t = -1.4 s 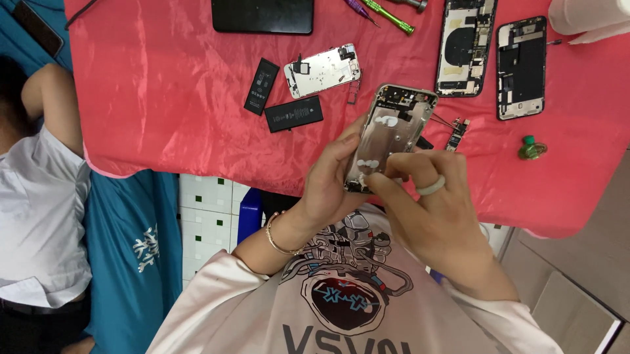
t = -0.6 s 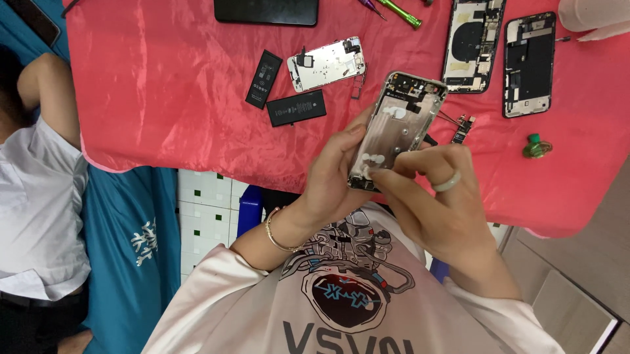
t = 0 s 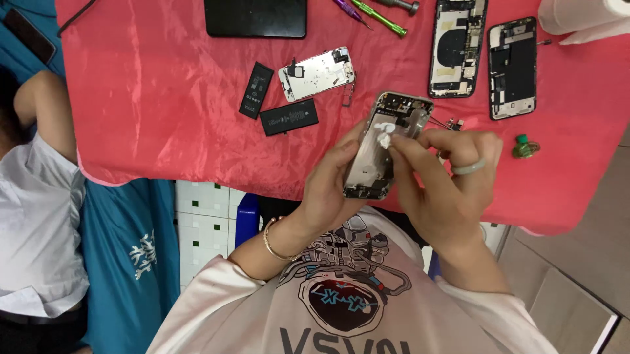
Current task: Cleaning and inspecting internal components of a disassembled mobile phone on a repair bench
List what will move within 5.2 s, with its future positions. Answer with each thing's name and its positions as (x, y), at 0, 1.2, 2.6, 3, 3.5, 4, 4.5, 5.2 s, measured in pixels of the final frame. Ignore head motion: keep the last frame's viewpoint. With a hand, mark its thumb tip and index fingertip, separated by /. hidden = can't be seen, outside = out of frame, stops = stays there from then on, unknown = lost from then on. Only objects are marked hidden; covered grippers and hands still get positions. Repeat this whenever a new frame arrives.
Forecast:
small folded white tissue: (385, 142) (416, 157) (386, 149) (387, 176) (395, 170) (401, 160) (414, 144) (389, 157)
left hand: (355, 143)/(381, 115) (351, 167)/(373, 125) (340, 146)/(362, 112) (348, 149)/(375, 115) (355, 151)/(379, 117) (359, 146)/(386, 118) (358, 142)/(386, 118) (357, 143)/(387, 124)
right hand: (402, 138)/(397, 135) (407, 138)/(408, 136) (395, 153)/(395, 147) (397, 178)/(390, 168) (389, 170)/(390, 162) (395, 157)/(404, 150) (419, 140)/(427, 136) (395, 168)/(399, 160)

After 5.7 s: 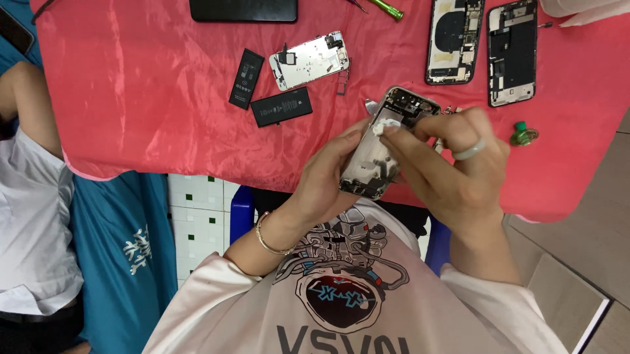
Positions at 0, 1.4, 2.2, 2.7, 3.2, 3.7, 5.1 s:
rose-gold phone rear housing: (387, 144) (379, 123) (363, 119) (360, 113) (377, 134) (367, 156) (370, 180)
small folded white tissue: (380, 129) (366, 164) (359, 158) (412, 173) (449, 172) (439, 173) (411, 172)
left hand: (359, 136)/(388, 113) (378, 169)/(368, 109) (333, 130)/(360, 95) (317, 106)/(391, 95) (355, 158)/(366, 67) (383, 187)/(357, 140) (381, 217)/(366, 182)
right hand: (389, 130)/(390, 126) (377, 171)/(374, 165) (369, 166)/(364, 157) (421, 175)/(421, 171) (438, 174)/(443, 165) (437, 157)/(440, 157) (420, 161)/(416, 156)

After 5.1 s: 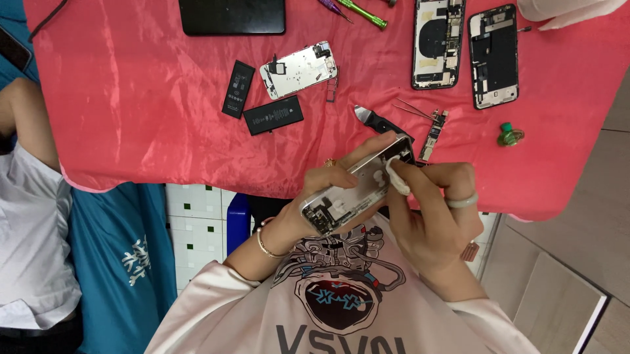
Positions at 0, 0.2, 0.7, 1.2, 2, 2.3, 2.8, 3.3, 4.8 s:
rose-gold phone rear housing: (357, 186) (358, 185) (360, 187) (361, 174) (359, 172) (360, 171) (368, 170) (364, 170) (374, 178)
small folded white tissue: (396, 177) (392, 182) (393, 178) (410, 197) (407, 182) (398, 173) (373, 181) (357, 200) (372, 209)
left hand: (370, 221)/(352, 188) (374, 211)/(354, 185) (369, 216)/(357, 191) (383, 204)/(353, 162) (384, 196)/(358, 156) (382, 193)/(358, 156) (382, 200)/(367, 158) (374, 202)/(364, 157) (384, 213)/(379, 160)
right hand: (404, 166)/(400, 161) (397, 171)/(396, 165) (399, 167)/(397, 164) (394, 190)/(410, 180) (403, 174)/(407, 169) (399, 164)/(397, 160) (369, 172)/(378, 165) (359, 195)/(355, 184) (369, 204)/(366, 191)

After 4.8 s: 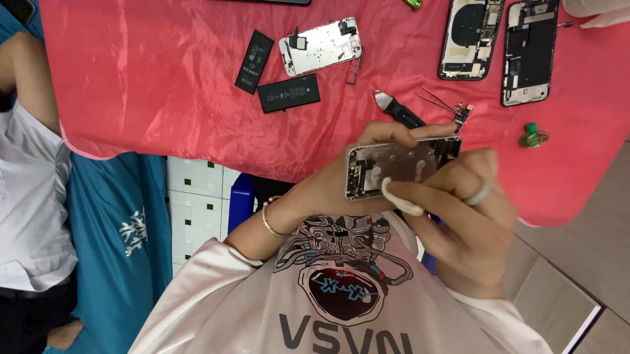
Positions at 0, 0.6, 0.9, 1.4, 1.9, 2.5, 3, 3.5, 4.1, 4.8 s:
rose-gold phone rear housing: (403, 167) (399, 167) (400, 167) (403, 169) (399, 169) (389, 157) (390, 158) (399, 169) (398, 169) (395, 166)
small folded white tissue: (399, 201) (369, 200) (372, 199) (370, 192) (366, 198) (485, 199) (460, 178) (454, 162) (435, 162) (453, 173)
left hand: (409, 205)/(410, 148) (408, 203)/(417, 155) (406, 208)/(411, 147) (401, 212)/(411, 149) (406, 210)/(415, 152) (407, 186)/(392, 138) (411, 189)/(391, 142) (416, 195)/(411, 155) (411, 197)/(403, 154) (410, 198)/(405, 135)
right hand: (395, 195)/(394, 180) (369, 195)/(368, 185) (372, 194)/(369, 184) (371, 186)/(368, 174) (370, 189)/(361, 178) (459, 163)/(478, 178) (459, 159)/(462, 160) (472, 149)/(459, 146) (447, 149)/(436, 144) (449, 155)/(453, 155)

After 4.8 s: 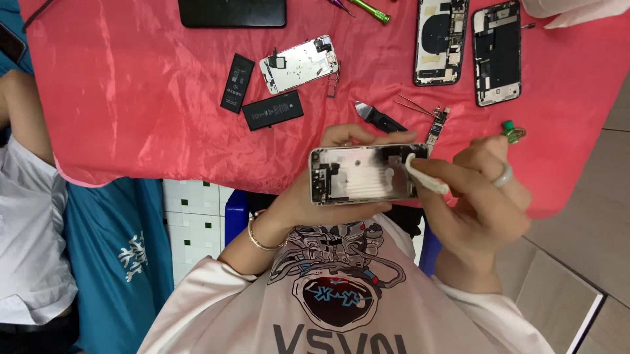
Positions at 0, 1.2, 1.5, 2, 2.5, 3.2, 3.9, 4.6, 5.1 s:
rose-gold phone rear housing: (368, 174) (366, 181) (369, 164) (380, 174) (378, 182) (377, 180) (376, 180) (378, 184) (382, 185)
small folded white tissue: (423, 177) (423, 159) (419, 165) (404, 185) hidden hidden hidden hidden hidden
left hand: (385, 204)/(373, 145) (365, 211)/(380, 134) (341, 200)/(381, 141) (361, 205)/(388, 134) (361, 210)/(387, 142) (359, 206)/(385, 144) (358, 208)/(386, 142) (358, 212)/(390, 149) (359, 215)/(392, 147)
right hand: (417, 160)/(422, 160) (408, 147)/(418, 147) (403, 151)/(417, 153) (406, 168)/(402, 163) (395, 180)/(399, 175) (393, 178)/(384, 178) (397, 175)/(405, 179) (396, 189)/(409, 192) (404, 174)/(414, 175)

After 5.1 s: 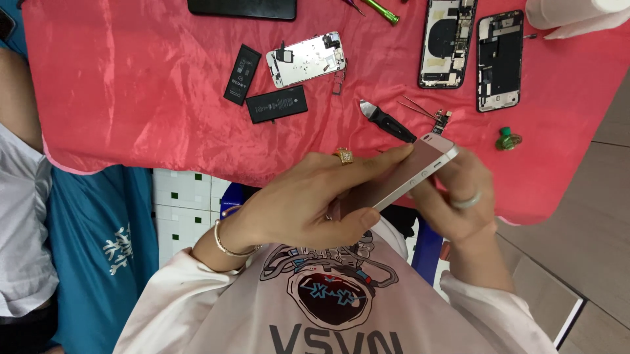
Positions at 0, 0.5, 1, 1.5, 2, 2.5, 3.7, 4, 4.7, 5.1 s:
rose-gold phone rear housing: (398, 183) (389, 185) (387, 188) (388, 191) (389, 192) (389, 192) (386, 192) (385, 193) (369, 190) (370, 178)
small folded white tissue: hidden hidden hidden hidden hidden hidden hidden (403, 213) (441, 178) (438, 174)
left hand: (374, 212)/(410, 146) (364, 225)/(403, 166) (369, 228)/(393, 179) (368, 234)/(393, 183) (372, 236)/(392, 180) (369, 234)/(395, 183) (371, 229)/(403, 176) (367, 230)/(405, 176) (354, 236)/(395, 156) (355, 222)/(387, 150)
right hand: (413, 175)/(423, 176) (415, 167)/(414, 169) (415, 177)/(423, 184) (417, 179)/(424, 173) (408, 183)/(411, 182) (406, 189)/(414, 196) (404, 182)/(425, 195) (400, 192)/(404, 207) (450, 182)/(426, 176) (428, 179)/(434, 165)

